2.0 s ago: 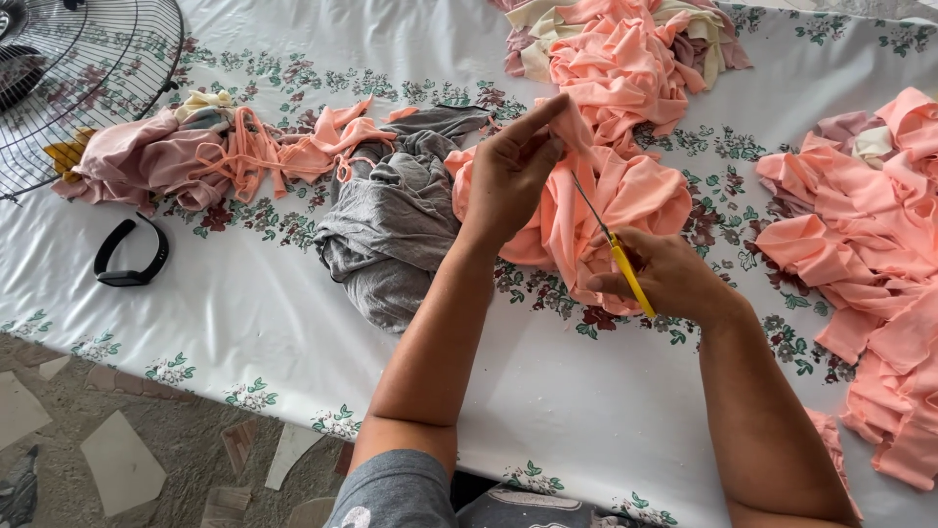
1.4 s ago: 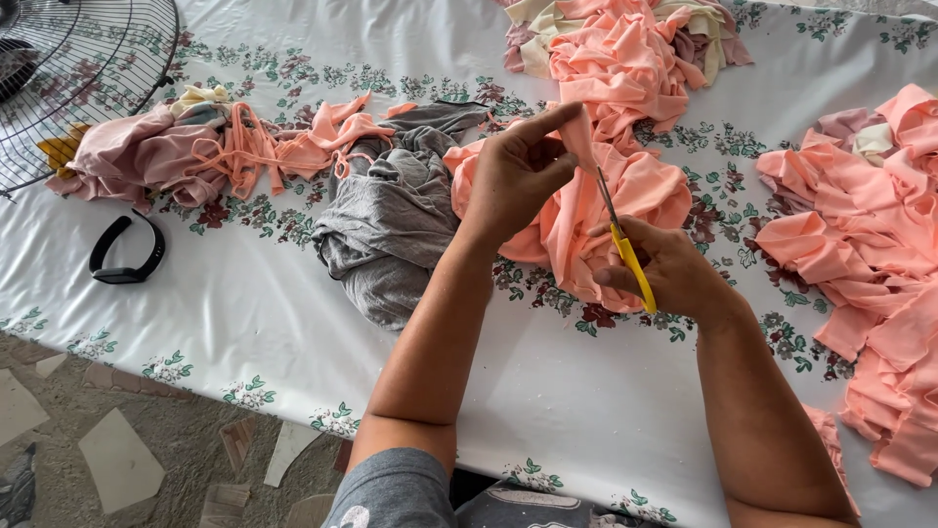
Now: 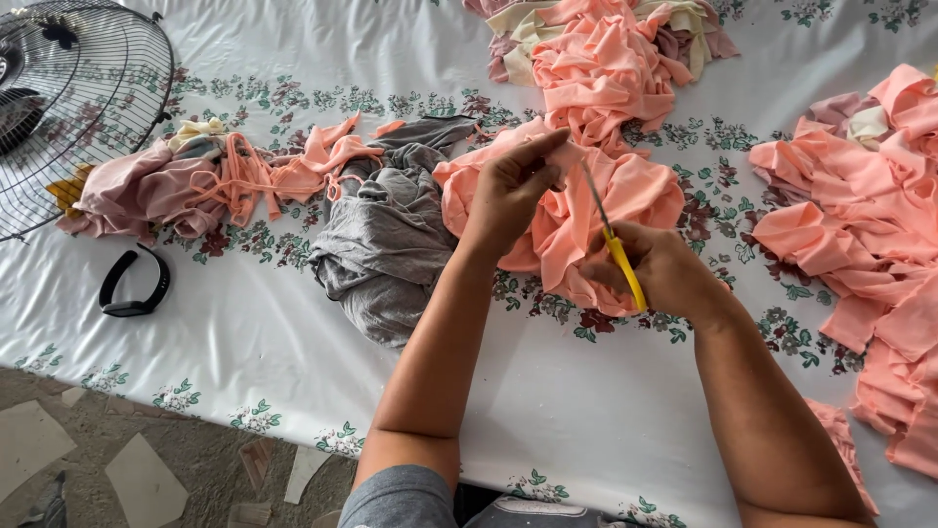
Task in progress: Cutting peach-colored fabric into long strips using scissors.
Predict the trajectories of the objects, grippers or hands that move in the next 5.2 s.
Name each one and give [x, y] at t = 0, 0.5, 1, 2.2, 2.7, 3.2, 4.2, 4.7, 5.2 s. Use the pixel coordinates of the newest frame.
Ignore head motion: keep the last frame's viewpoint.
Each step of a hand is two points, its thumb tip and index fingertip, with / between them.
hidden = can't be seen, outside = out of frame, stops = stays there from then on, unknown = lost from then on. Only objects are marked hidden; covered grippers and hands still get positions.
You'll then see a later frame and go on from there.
yellow-handled scissors: [611, 238] [597, 241] [595, 235] stops
left hand: [556, 170]/[564, 129] [563, 169]/[572, 122] [577, 173]/[564, 112] [549, 160]/[543, 120] [544, 187]/[558, 135] [544, 190]/[559, 133] [557, 191]/[562, 125] [554, 179]/[555, 117] [551, 173]/[554, 123]
right hand: [586, 274]/[591, 255] [569, 272]/[579, 251] [570, 273]/[574, 259] [570, 273]/[579, 252] [568, 281]/[580, 255] [571, 286]/[573, 259] [580, 268]/[581, 259] stops

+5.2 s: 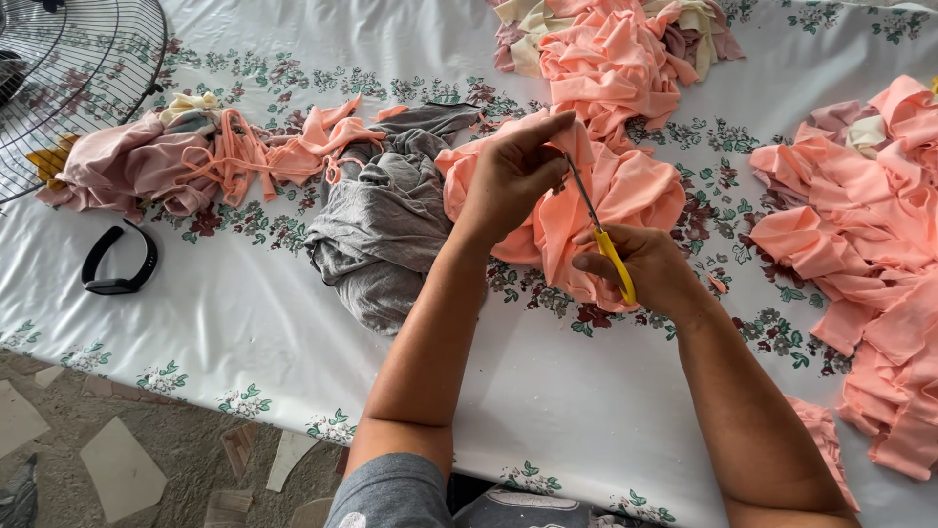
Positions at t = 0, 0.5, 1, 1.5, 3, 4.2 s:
yellow-handled scissors: [599, 230] [599, 231] [604, 227] [603, 230] [583, 275] [621, 248]
left hand: [562, 167]/[568, 116] [571, 166]/[571, 114] [586, 192]/[587, 118] [581, 191]/[581, 102] [527, 176]/[528, 145] [455, 110]/[444, 92]
right hand: [583, 267]/[581, 249] [582, 268]/[579, 245] [586, 269]/[583, 234] [585, 264]/[584, 244] [573, 315]/[590, 309] [614, 282]/[613, 283]

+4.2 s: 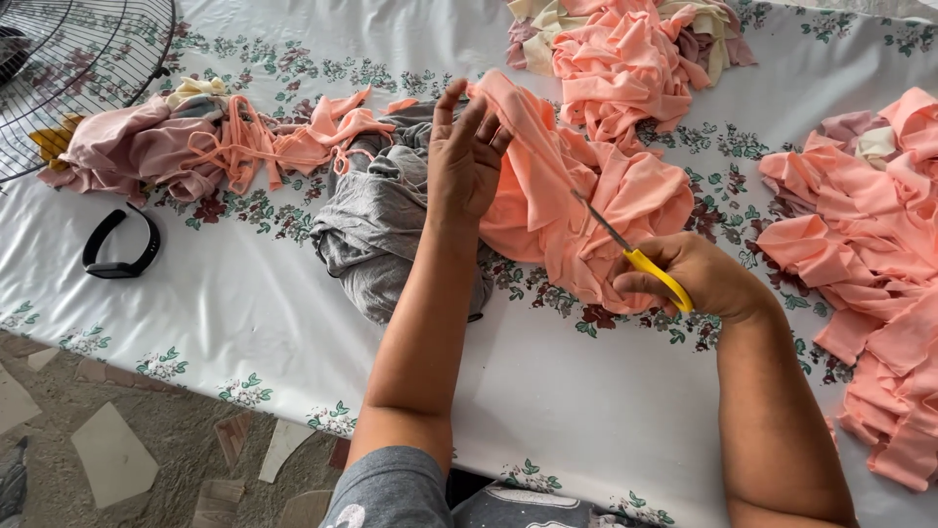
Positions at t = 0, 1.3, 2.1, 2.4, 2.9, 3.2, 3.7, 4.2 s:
yellow-handled scissors: [632, 252] [633, 236] [612, 248] [610, 251] [622, 237] [624, 237] [626, 229] [626, 228]
left hand: [471, 107]/[460, 88] [579, 163]/[571, 162] [554, 143]/[552, 131] [559, 149]/[549, 120] [571, 178]/[565, 110] [574, 200]/[580, 123] [603, 198]/[597, 128] [585, 176]/[591, 145]
right hand: [623, 286]/[621, 286] [613, 267]/[616, 256] [593, 292]/[594, 272] [590, 290]/[590, 274] [607, 267]/[597, 253] [611, 266]/[601, 267] [609, 258]/[606, 250] [611, 259]/[604, 257]

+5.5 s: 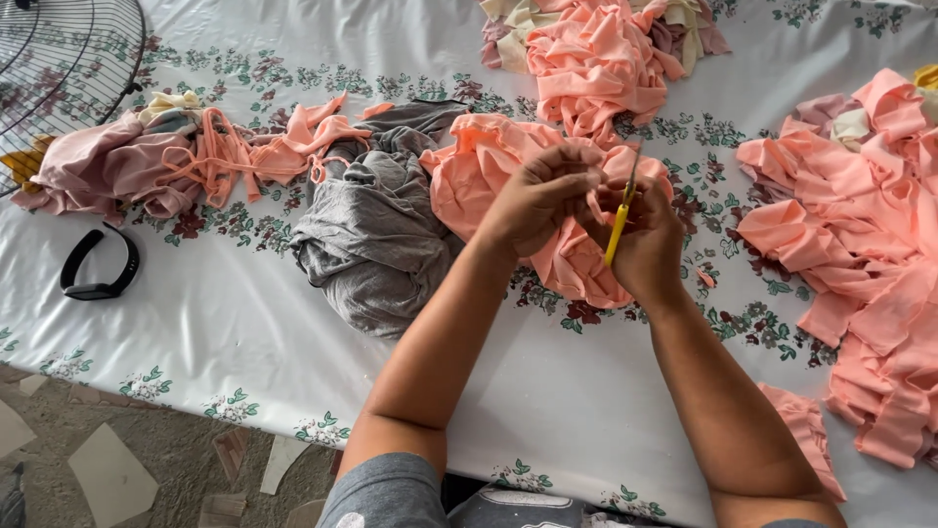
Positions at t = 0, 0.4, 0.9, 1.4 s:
yellow-handled scissors: [623, 210] [641, 174] [669, 149] [564, 257]
left hand: [594, 182]/[597, 154] [568, 164]/[567, 139] [588, 189]/[588, 177] [532, 95]/[538, 119]
right hand: [579, 212]/[611, 183] [591, 212]/[606, 183] [627, 187]/[624, 159] [565, 238]/[565, 216]

